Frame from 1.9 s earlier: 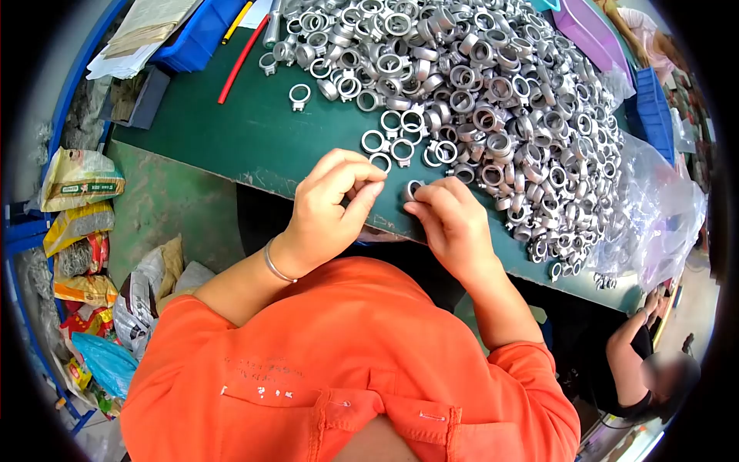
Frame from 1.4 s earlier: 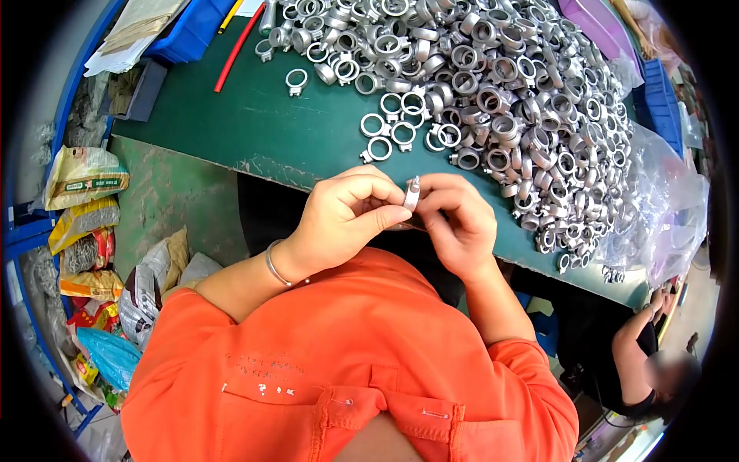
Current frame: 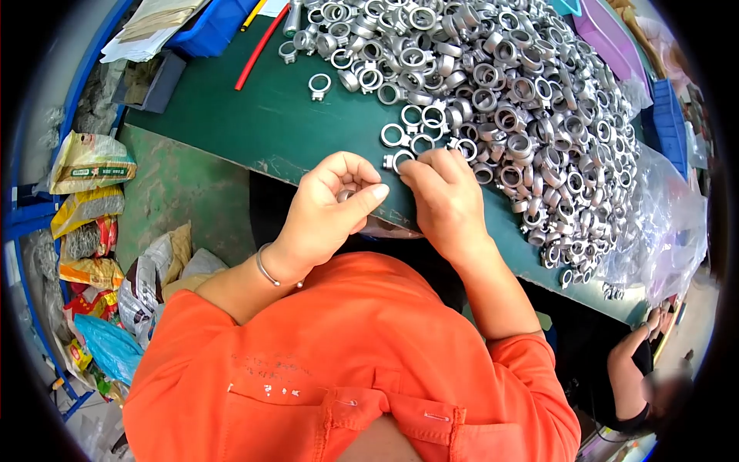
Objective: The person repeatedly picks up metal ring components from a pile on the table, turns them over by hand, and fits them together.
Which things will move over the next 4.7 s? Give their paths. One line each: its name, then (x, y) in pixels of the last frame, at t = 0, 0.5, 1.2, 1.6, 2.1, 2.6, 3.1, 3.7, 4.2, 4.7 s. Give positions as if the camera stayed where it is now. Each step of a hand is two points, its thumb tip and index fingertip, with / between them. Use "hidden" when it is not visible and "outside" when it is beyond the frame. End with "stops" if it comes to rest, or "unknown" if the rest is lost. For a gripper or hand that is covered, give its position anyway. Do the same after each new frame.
silver metal ring: (403, 162) (403, 180) (412, 190) (372, 220) (357, 186) (363, 200) (359, 198) (343, 264) hidden hidden
silver metal ring: (421, 144) (421, 144) (421, 144) (421, 144) (404, 175) (410, 178) (410, 185) (371, 258) hidden hidden
silver metal ring: (393, 135) (393, 135) (393, 135) (393, 135) (393, 135) (393, 135) (393, 135) (393, 137) (404, 189) (424, 198)
left hand: (383, 187)/(378, 179) (388, 187)/(393, 173) (399, 205)/(401, 199) (389, 185)/(397, 194) (386, 178)/(395, 176) (397, 198)/(401, 191) (403, 201)/(397, 187) (369, 253)/(384, 242) (390, 187)/(406, 197) (417, 209)/(420, 206)
right hand: (418, 181)/(407, 166) (418, 186)/(420, 176) (435, 179)/(427, 166) (419, 183)/(421, 164) (405, 199)/(412, 182) (411, 193)/(414, 183) (406, 199)/(432, 182) (392, 178)/(398, 150) (408, 207)/(416, 196) (422, 216)/(443, 198)

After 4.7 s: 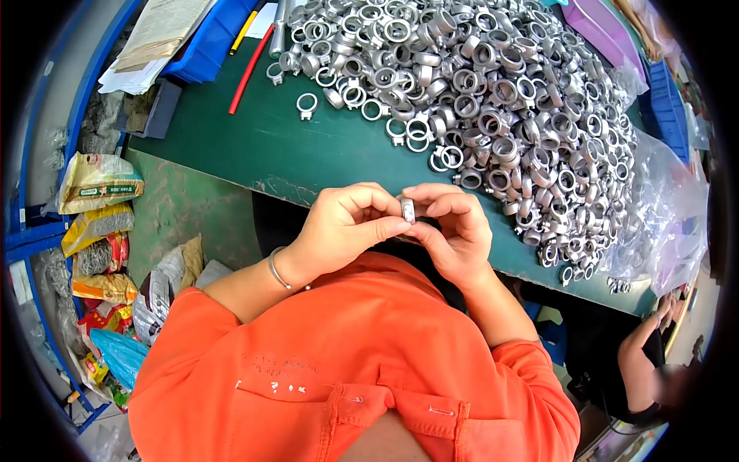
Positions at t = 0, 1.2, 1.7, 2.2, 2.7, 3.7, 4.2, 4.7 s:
silver metal ring: (451, 156) (429, 185) (432, 219) (435, 225) (372, 257) (368, 242) (364, 252) hidden
silver metal ring: (440, 161) (440, 161) (440, 161) (440, 161) (440, 165) (415, 225) (385, 236) hidden
silver metal ring: (417, 129) (417, 129) (417, 129) (417, 129) (417, 129) (417, 129) (418, 128) (410, 191)
left hand: (401, 220)/(404, 217) (361, 214)/(374, 205) (389, 246)/(392, 246) (400, 261)/(406, 251) (395, 227)/(399, 234) (401, 243)/(400, 239) (387, 218)/(399, 222) (386, 194)/(399, 201)
right hand: (408, 226)/(426, 208) (441, 201)/(441, 188) (434, 235)/(433, 223) (433, 241)/(466, 213) (435, 194)/(445, 171) (429, 225)/(416, 211) (422, 168)/(420, 149) (406, 211)/(407, 205)

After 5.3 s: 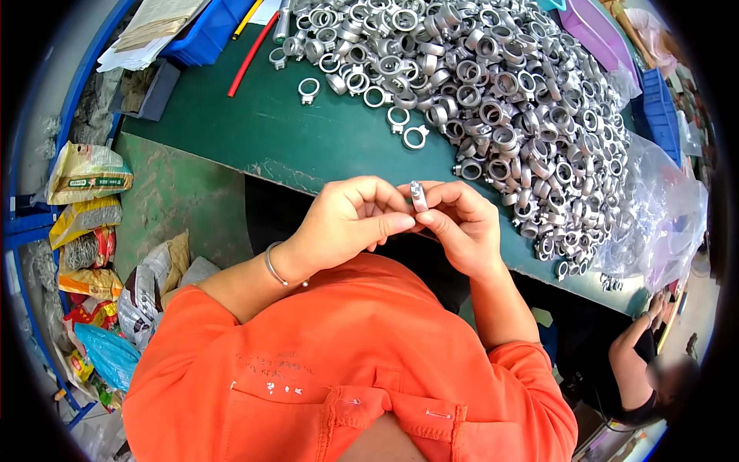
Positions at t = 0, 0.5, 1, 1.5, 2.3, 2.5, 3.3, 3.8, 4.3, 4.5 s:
silver metal ring: (418, 198) (412, 202) (410, 204) (413, 206) (375, 212) (364, 192) (359, 202) (348, 192) (345, 202) (334, 197)
silver metal ring: (413, 137) (413, 137) (413, 137) (413, 137) (413, 137) (414, 136) (402, 187) (403, 192) (369, 187) (354, 185)
silver metal ring: (397, 115) (397, 115) (397, 115) (397, 115) (397, 115) (397, 115) (397, 115) (397, 115) (396, 116) (406, 154)
left hand: (407, 214)/(405, 213) (398, 192)/(403, 205) (395, 195)/(404, 206) (400, 212)/(404, 217) (374, 176)/(400, 185) (385, 191)/(393, 191) (394, 210)/(394, 199) (380, 186)/(388, 177) (357, 173)/(376, 166) (345, 164)/(358, 161)
right hand: (421, 212)/(422, 203) (415, 219)/(411, 210) (414, 220)/(409, 208) (418, 212)/(411, 204) (414, 215)/(401, 205) (425, 161)/(420, 144) (419, 194)/(405, 174) (411, 203)/(415, 191) (415, 155)/(405, 118) (409, 172)/(414, 157)

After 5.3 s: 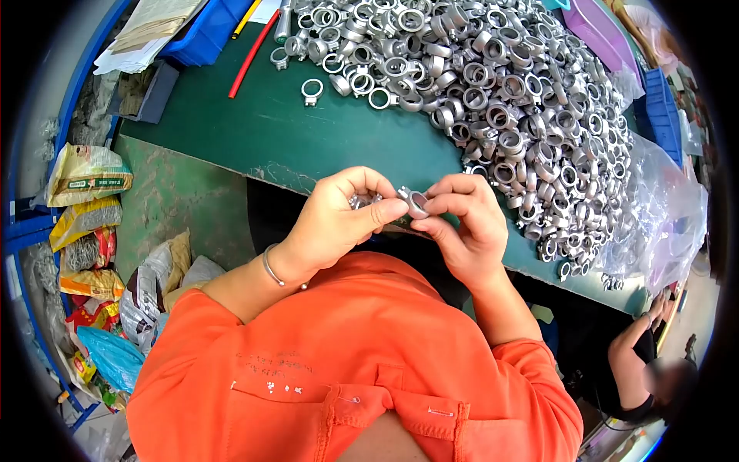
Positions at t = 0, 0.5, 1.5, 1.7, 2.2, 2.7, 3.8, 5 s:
silver metal ring: (359, 202) (358, 209) (356, 210) (354, 204) hidden hidden (371, 231) hidden
silver metal ring: (373, 201) (373, 208) (369, 208) (368, 198) hidden hidden (382, 232) hidden
silver metal ring: (416, 203) (412, 202) (407, 205) (401, 207) (402, 211) (408, 212) (398, 234) hidden
silver metal ring: (478, 173) (478, 173) (478, 173) (478, 173) (478, 173) (478, 173) (478, 173) (452, 221)
left hand: (397, 205)/(399, 201) (402, 220)/(405, 210) (401, 213)/(402, 193) (397, 197)/(403, 189) (394, 194)/(407, 197) (395, 202)/(409, 202) (387, 202)/(412, 208) (422, 248)/(425, 255)
right hand: (418, 219)/(428, 203) (419, 223)/(432, 176) (406, 225)/(411, 195) (404, 223)/(412, 199) (404, 224)/(416, 207) (408, 220)/(423, 209) (412, 249)/(418, 236) (454, 231)/(464, 219)

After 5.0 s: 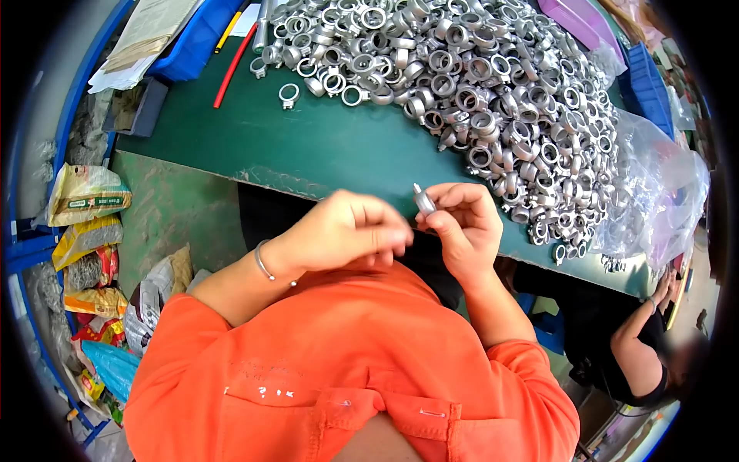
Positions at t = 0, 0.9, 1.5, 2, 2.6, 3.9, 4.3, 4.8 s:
silver metal ring: (424, 202) (408, 196) (489, 12) hidden hidden hidden hidden hidden
silver metal ring: hidden hidden hidden hidden hidden (415, 126) (356, 128) (349, 145)
silver metal ring: hidden hidden hidden hidden hidden (428, 65) (426, 73) (387, 133)
left hand: (399, 234)/(404, 241) (394, 201)/(400, 192) (354, 164)/(360, 155) (326, 135)/(334, 130) (383, 104)/(391, 97) (389, 132)/(396, 130) (368, 124)/(373, 127) (377, 158)/(379, 151)
right hand: (430, 214)/(440, 202) (412, 204)/(423, 185) (499, 14)/(488, 10) (453, 10)/(461, 4) (448, 20)/(458, 12) (420, 146)/(428, 118) (431, 96)/(430, 83) (405, 154)/(405, 136)

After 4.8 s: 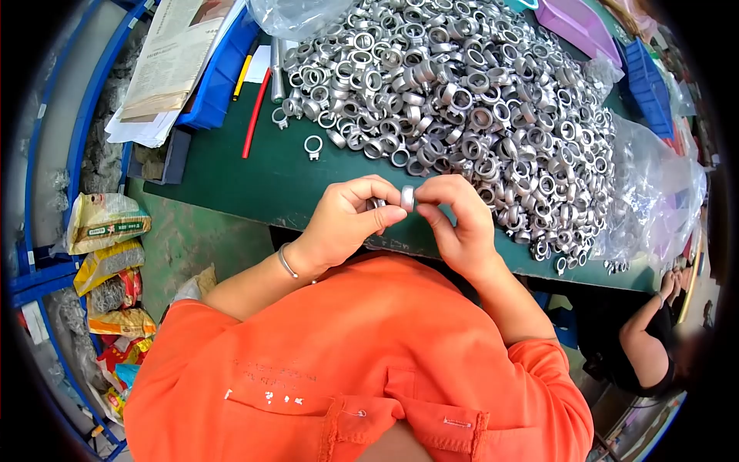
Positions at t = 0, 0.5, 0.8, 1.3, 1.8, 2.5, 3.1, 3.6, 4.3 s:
silver metal ring: (408, 198) (412, 204) (411, 207) (415, 208) (398, 212) (371, 214) (374, 217) (365, 202) hidden
silver metal ring: hidden (415, 171) (415, 171) (415, 171) (415, 171) (413, 193) (411, 207) (418, 196) (372, 219)
silver metal ring: hidden (421, 161) (421, 161) (421, 161) (421, 161) (421, 161) (421, 161) (421, 161) (407, 184)
left hand: (399, 214)/(401, 208) (400, 223)/(404, 214) (400, 222)/(400, 215) (400, 223)/(399, 216) (386, 197)/(406, 200) (376, 186)/(385, 196) (403, 223)/(405, 215) (392, 208)/(397, 195) (383, 193)/(386, 196)
right hand: (422, 207)/(422, 195) (414, 220)/(428, 190) (414, 224)/(433, 195) (422, 219)/(420, 194) (410, 222)/(415, 213) (418, 212)/(421, 202) (432, 195)/(415, 187) (424, 208)/(432, 183) (409, 203)/(412, 194)

